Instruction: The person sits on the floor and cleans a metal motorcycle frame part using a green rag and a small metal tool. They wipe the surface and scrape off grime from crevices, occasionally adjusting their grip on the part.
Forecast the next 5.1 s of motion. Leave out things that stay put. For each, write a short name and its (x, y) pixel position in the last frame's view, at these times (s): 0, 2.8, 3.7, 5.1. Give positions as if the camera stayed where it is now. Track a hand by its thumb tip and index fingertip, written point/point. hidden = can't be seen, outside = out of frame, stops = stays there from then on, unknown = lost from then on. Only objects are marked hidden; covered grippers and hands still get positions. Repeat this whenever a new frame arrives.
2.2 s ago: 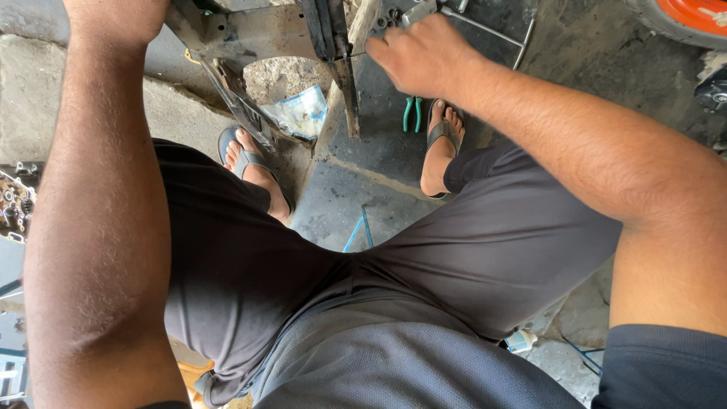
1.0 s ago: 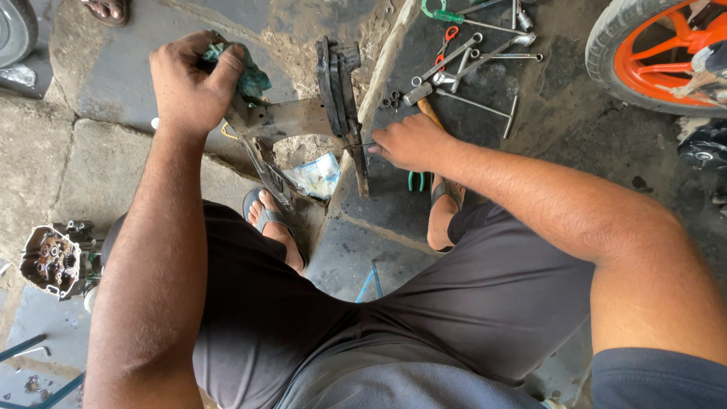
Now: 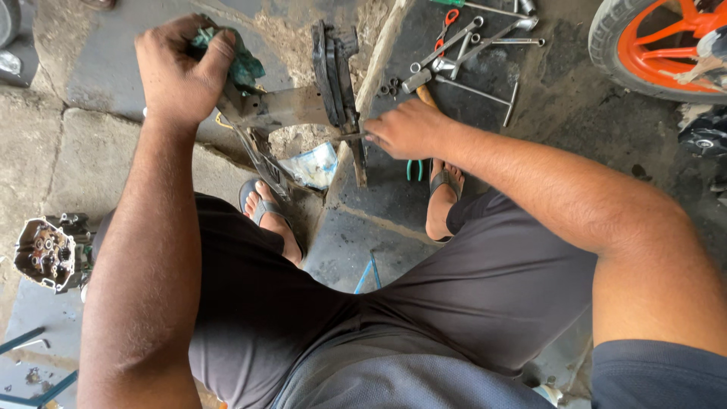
small metal scraper tool: (354, 136) (362, 130) (366, 137) (367, 152)
right hand: (370, 142)/(372, 131) (378, 131)/(379, 130) (380, 132)/(389, 133) (389, 161)/(386, 157)

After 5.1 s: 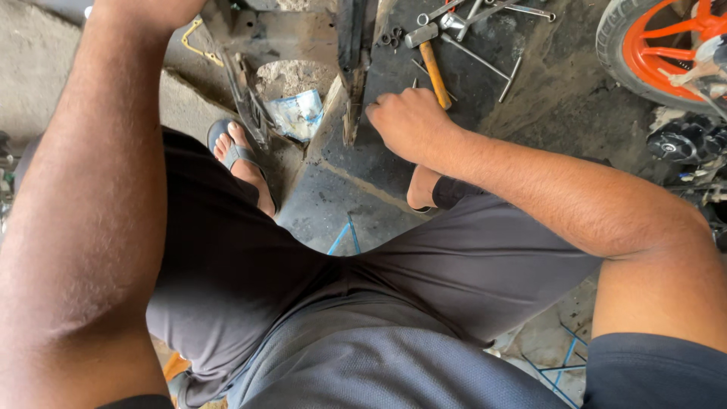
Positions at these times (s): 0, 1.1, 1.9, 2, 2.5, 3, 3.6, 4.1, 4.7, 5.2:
metal motorcycle swingarm: hidden (285, 46) (298, 43) (300, 46) (326, 75) (357, 91) (329, 65) (326, 78) (305, 82) (307, 85)
green rag: hidden outside outside outside (293, 23) (360, 67) (316, 24) (313, 60) (289, 61) (291, 62)
small metal scraper tool: (366, 108) hidden (349, 133) (352, 127) (360, 123) (366, 129) (361, 128) (348, 135) (340, 125) (340, 125)
right hand: (388, 122)/(386, 117) (375, 141)/(377, 140) (336, 127)/(338, 145) (345, 125)/(345, 143) (358, 138)/(350, 142) (367, 134)/(359, 145) (372, 140)/(371, 138) (377, 104)/(378, 94) (365, 95)/(375, 75) (374, 87)/(371, 77)

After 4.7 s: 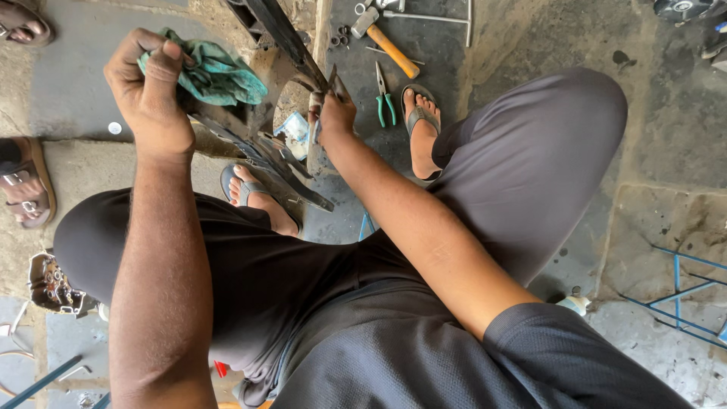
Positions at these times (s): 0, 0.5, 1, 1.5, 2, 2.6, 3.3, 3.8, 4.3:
green rag: (216, 75) (218, 75) (216, 73) (212, 71) (213, 71) (210, 70) (215, 53) (226, 55) (226, 56)
small metal scraper tool: (316, 127) (315, 127) (317, 131) (304, 133) (295, 131) (294, 117) (312, 118) (302, 86) (303, 81)
left hand: (171, 44)/(179, 68) (174, 46)/(180, 69) (167, 44)/(176, 67) (156, 41)/(169, 72) (159, 43)/(170, 74) (158, 41)/(171, 69) (164, 16)/(178, 36) (174, 23)/(174, 34) (173, 24)/(177, 37)
right hand: (325, 92)/(328, 72) (329, 82)/(324, 74) (329, 83)/(328, 71) (316, 84)/(311, 74) (306, 80)/(295, 76) (299, 77)/(291, 68) (312, 91)/(306, 91) (291, 83)/(288, 77) (296, 82)/(292, 75)

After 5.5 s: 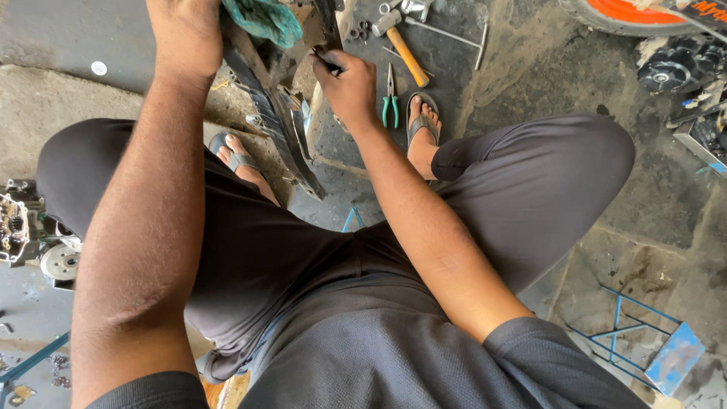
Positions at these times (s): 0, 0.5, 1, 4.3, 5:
green rag: hidden hidden (258, 16) (245, 26) (241, 21)
small metal scraper tool: (324, 61) (322, 57) (310, 78) hidden (298, 60)
right hand: (317, 60)/(319, 54) (313, 50)/(309, 51) (296, 60)/(292, 59) (285, 42)/(286, 70) (291, 62)/(284, 69)

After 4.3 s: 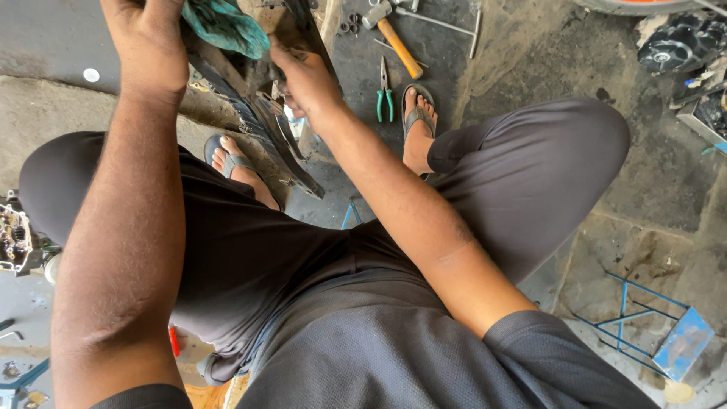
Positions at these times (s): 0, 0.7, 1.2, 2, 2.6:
left hand: outside outside outside outside outside/(188, 5)
right hand: (271, 41)/(273, 69) (278, 61)/(272, 68) (300, 53)/(292, 85) (296, 34)/(293, 78) (312, 42)/(306, 89)

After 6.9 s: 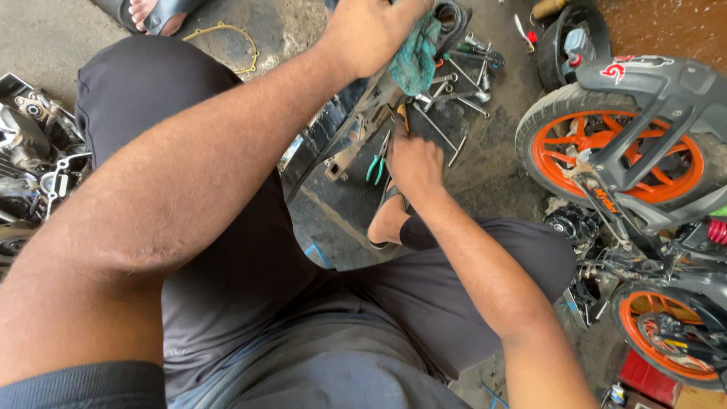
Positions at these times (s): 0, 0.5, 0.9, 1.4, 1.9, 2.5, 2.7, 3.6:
green rag: hidden (409, 59) (402, 54) (401, 53) (401, 59) (405, 68) (400, 65) (386, 60)
small metal scraper tool: (392, 127) (392, 128) (415, 102) (399, 125) (394, 128) (388, 137) (397, 128) (401, 123)
right hand: (395, 146)/(398, 136) (398, 145)/(399, 132) (421, 125)/(417, 109) (406, 136)/(404, 121) (396, 144)/(401, 144) (394, 155)/(396, 156) (398, 144)/(405, 144) (406, 137)/(407, 124)

